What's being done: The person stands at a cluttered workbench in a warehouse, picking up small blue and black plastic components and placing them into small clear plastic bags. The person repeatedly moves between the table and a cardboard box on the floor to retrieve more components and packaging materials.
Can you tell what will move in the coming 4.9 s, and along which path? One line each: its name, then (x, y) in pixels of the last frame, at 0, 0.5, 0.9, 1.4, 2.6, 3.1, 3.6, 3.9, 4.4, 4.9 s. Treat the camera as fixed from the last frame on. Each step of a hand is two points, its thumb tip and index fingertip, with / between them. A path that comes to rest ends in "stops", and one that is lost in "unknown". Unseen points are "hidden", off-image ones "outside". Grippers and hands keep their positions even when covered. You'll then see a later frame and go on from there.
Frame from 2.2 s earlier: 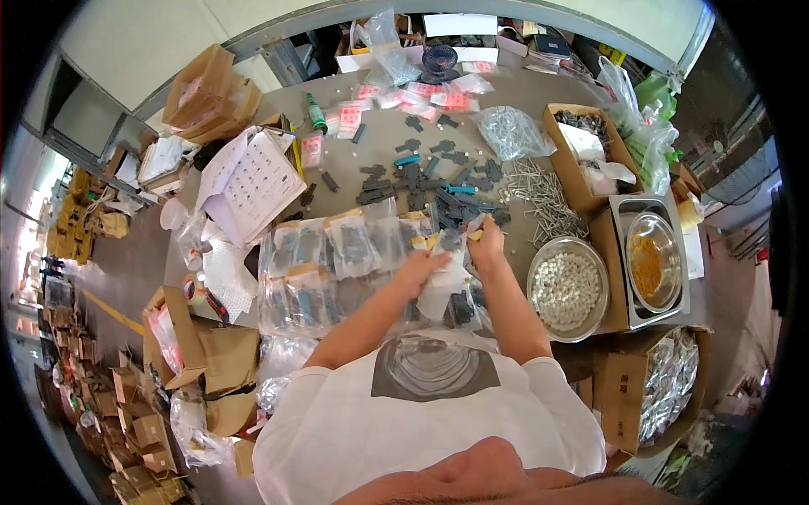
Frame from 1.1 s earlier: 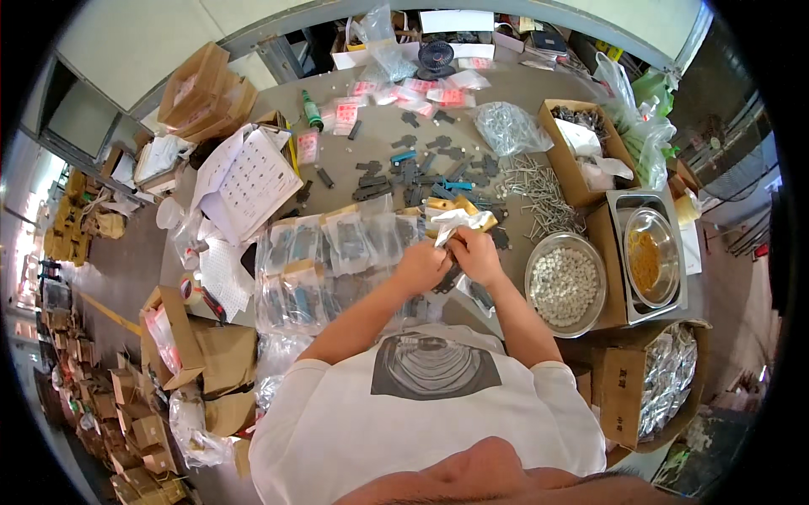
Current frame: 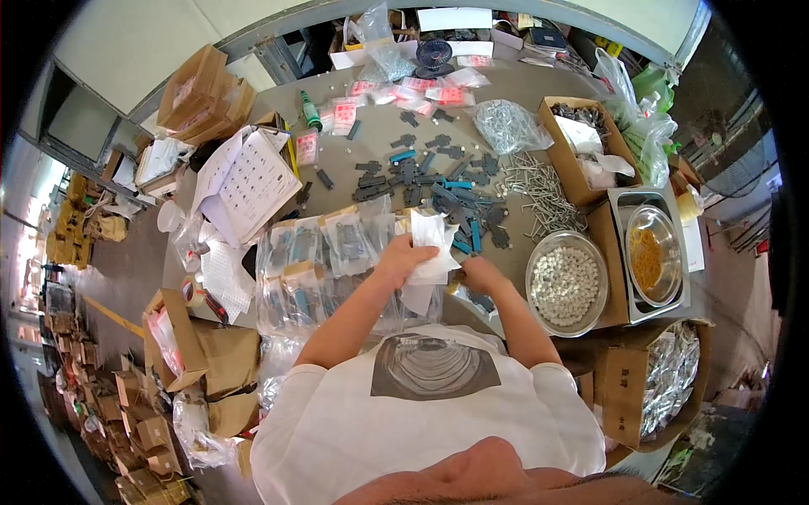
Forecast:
bunch of empty yellow-topped bags: (430, 250) (430, 233) (432, 215) (441, 221) (431, 272) (434, 275) (426, 249) (423, 246) (424, 251) (302, 288)
small clear packet of parts: (475, 298) (470, 282) (443, 274) (442, 279) (447, 238) (446, 241) (447, 256) (445, 252) (433, 256) hidden
left hand: (435, 246)/(434, 238) (435, 254)/(430, 218) (428, 247)/(427, 226) (441, 253)/(434, 252) (436, 242)/(442, 254) (441, 256)/(442, 259) (439, 268)/(428, 267) (435, 268)/(423, 267) (423, 272)/(416, 266) (311, 303)/(302, 313)
right hand: (463, 279)/(462, 273) (468, 254)/(464, 251) (449, 241)/(447, 239) (451, 240)/(451, 237) (482, 213)/(475, 215) (481, 219)/(487, 214) (460, 243)/(459, 234) (454, 244)/(453, 224) (474, 220)/(473, 205) (458, 196)/(462, 186)

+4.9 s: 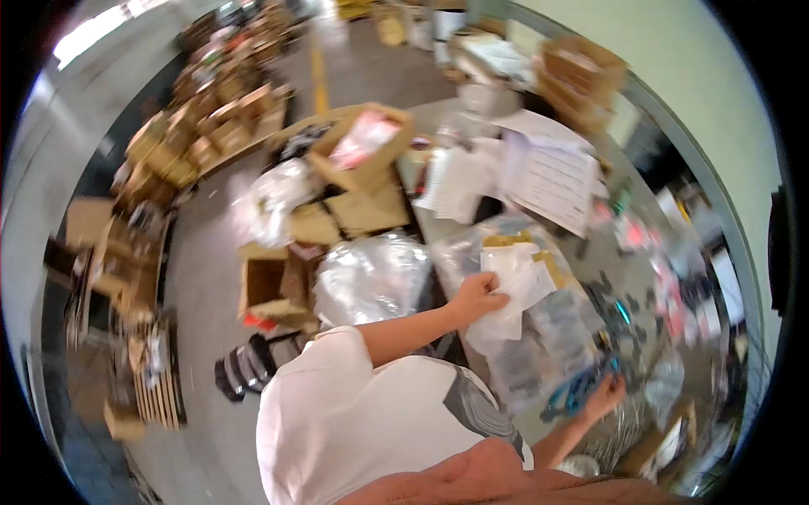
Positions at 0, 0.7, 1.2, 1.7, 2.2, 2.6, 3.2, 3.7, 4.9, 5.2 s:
bunch of empty yellow-topped bags: (512, 285) (233, 266) (251, 269) (291, 198) hidden hidden hidden hidden hidden hidden
large clear bag of filled packets: (531, 322) (531, 322) (531, 322) (531, 322) (531, 322) (531, 322) (524, 309) (532, 312) (536, 303) (536, 303)
bundle of filled packets: (556, 305) (556, 305) (556, 305) (556, 305) (556, 305) (556, 305) (556, 305) (564, 310) (567, 388) (572, 387)
left hand: (501, 299)/(487, 294) (228, 280)/(228, 261) (248, 266)/(258, 249) (296, 191)/(288, 181) (295, 193)/(288, 181) (265, 216)/(264, 210) (465, 309)/(471, 296) (529, 334)/(539, 327) (540, 349)/(545, 367) (533, 347)/(539, 369)
right hand: (610, 374)/(617, 372) (410, 241)/(408, 229) (298, 239)/(301, 236) (303, 248)/(303, 247) (366, 279)/(370, 277) (396, 301)/(400, 299) (553, 387)/(560, 388) (544, 310)/(567, 303) (553, 379)/(559, 384) (554, 379)/(557, 379)

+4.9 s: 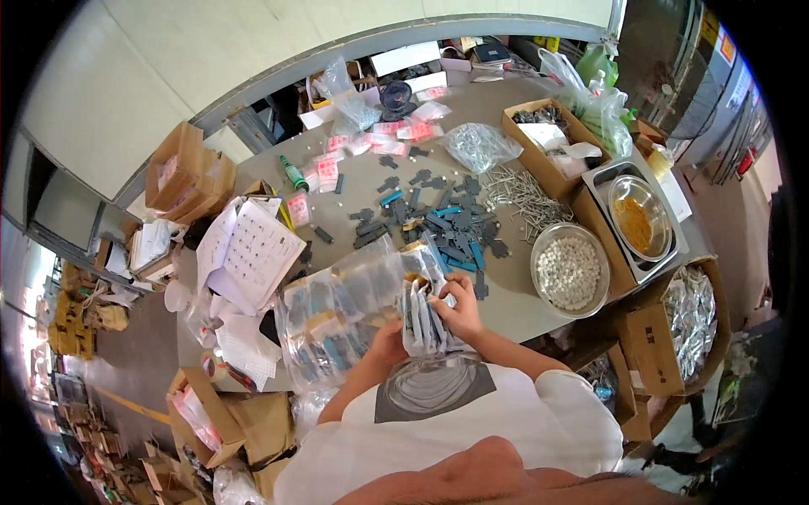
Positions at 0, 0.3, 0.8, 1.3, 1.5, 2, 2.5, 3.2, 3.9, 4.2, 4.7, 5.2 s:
bundle of filled packets: (425, 318) (414, 329) (451, 341) (476, 344) (454, 333) (387, 307) (421, 317) stops
thin rubber band: (427, 300) (421, 303) (447, 289) (485, 282) (581, 204) (633, 221) hidden hidden hidden hidden hidden hidden
small clear packet of parts: hidden hidden hidden hidden hidden hidden (391, 301) (417, 309) (421, 256) (405, 241) (404, 230) (416, 225)
small clear packet of parts: hidden hidden hidden hidden hidden hidden hidden hidden (499, 298) (511, 300) (501, 300) (497, 319)
left hand: (399, 316)/(423, 306) (397, 321)/(423, 313) (441, 352)/(457, 318) (468, 356)/(484, 341) (448, 336)/(466, 315) (400, 318)/(371, 295) (392, 320)/(384, 300) (422, 303)/(414, 307) (433, 258)/(417, 244) (421, 255)/(424, 248) (413, 237)/(413, 228) (421, 234)/(419, 221)
right hand: (435, 300)/(442, 293) (428, 309)/(430, 305) (449, 284)/(449, 287) (490, 281)/(490, 282) (583, 209)/(583, 206) (604, 215)/(612, 208) (411, 302)/(391, 291) (426, 294)/(427, 293) (482, 244)/(485, 241) (506, 285)/(516, 260) (496, 283)/(503, 269) (493, 303)/(500, 292)

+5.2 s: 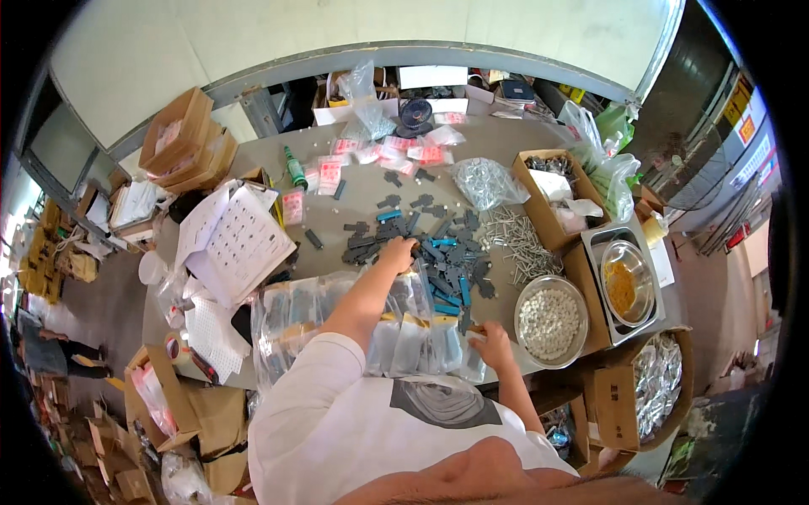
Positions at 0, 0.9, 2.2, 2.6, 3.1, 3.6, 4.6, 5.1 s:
small clear packet of parts: (407, 247) (383, 250) (381, 219) (434, 281) (426, 275) (395, 286) hidden hidden
small clear packet of parts: (473, 356) (467, 347) (454, 322) (420, 332) (431, 299) (400, 292) hidden hidden
small bunch of empty yellow-topped bags: hidden hidden hidden hidden hidden hidden (416, 282) (388, 288)
small clear packet of parts: hidden hidden hidden hidden hidden hidden (435, 331) (462, 332)
left hand: (411, 258)/(411, 244) (370, 268)/(364, 260) (377, 236)/(370, 218) (422, 315)/(413, 321) (424, 301)/(419, 306) (398, 297)/(396, 292) (425, 315)/(421, 313) (393, 301)/(400, 291)
right hand: (472, 341)/(481, 330) (465, 336)/(473, 325) (469, 314)/(471, 309) (438, 309)/(435, 306) (443, 274)/(441, 274) (446, 294)/(451, 285) (434, 295)/(433, 302) (471, 339)/(494, 318)

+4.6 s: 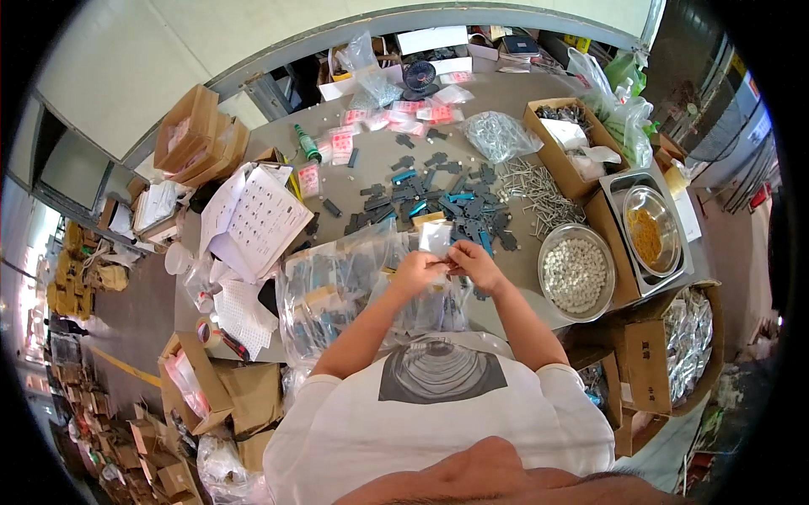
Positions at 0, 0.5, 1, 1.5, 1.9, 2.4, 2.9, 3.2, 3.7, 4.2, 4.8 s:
small bunch of empty yellow-topped bags: (434, 236) (406, 244) (468, 238) (446, 237) (439, 268) (413, 237) (437, 249) (445, 250) (428, 249) (438, 242) (415, 239)
small clear packet of parts: (456, 285) (487, 288) (458, 289) (453, 277) (459, 247) hidden hidden hidden hidden hidden hidden
small clear packet of parts: hidden hidden hidden hidden hidden (430, 300) (435, 299) (441, 291) (459, 257) hidden hidden
left hand: (445, 269)/(441, 268) (412, 257)/(418, 246) (467, 282)/(457, 274) (451, 263)/(441, 271) (445, 255)/(452, 262) (409, 242)/(415, 240) (446, 290)/(430, 290) (453, 282)/(435, 285) (455, 245)/(453, 259) (435, 239)/(434, 241) (425, 274)/(414, 278)
right hand: (452, 249)/(452, 256) (496, 295)/(518, 272) (472, 268)/(471, 264) (464, 225)/(463, 231) (479, 228)/(475, 230) (425, 285)/(428, 269) (440, 279)/(436, 269) (451, 267)/(456, 271) (485, 230)/(477, 232) (446, 265)/(443, 265) (439, 284)/(437, 277)

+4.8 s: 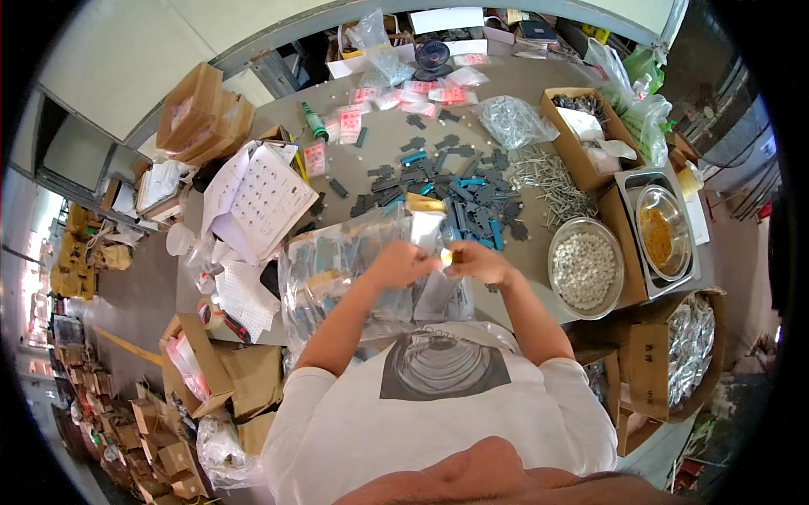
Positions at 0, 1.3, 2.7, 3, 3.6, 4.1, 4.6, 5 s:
small bunch of empty yellow-topped bags: (425, 225) (445, 210) (440, 212) (453, 224) (442, 201) (444, 221) (433, 209) (443, 238)
small clear packet of parts: hidden hidden (441, 256) (438, 270) (462, 251) (465, 239) (463, 231) hidden
left hand: (433, 262)/(422, 265) (443, 214)/(442, 210) (442, 264)/(426, 261) (452, 263)/(432, 264) (464, 239)/(455, 245) (463, 224)/(465, 231) (454, 234)/(448, 207) (446, 240)/(437, 247)
right hand: (447, 273)/(445, 265) (443, 244)/(436, 250) (443, 263)/(449, 244) (458, 254)/(458, 253) (471, 220)/(470, 223) (487, 212)/(484, 214) (487, 214)/(489, 216) (459, 220)/(465, 221)

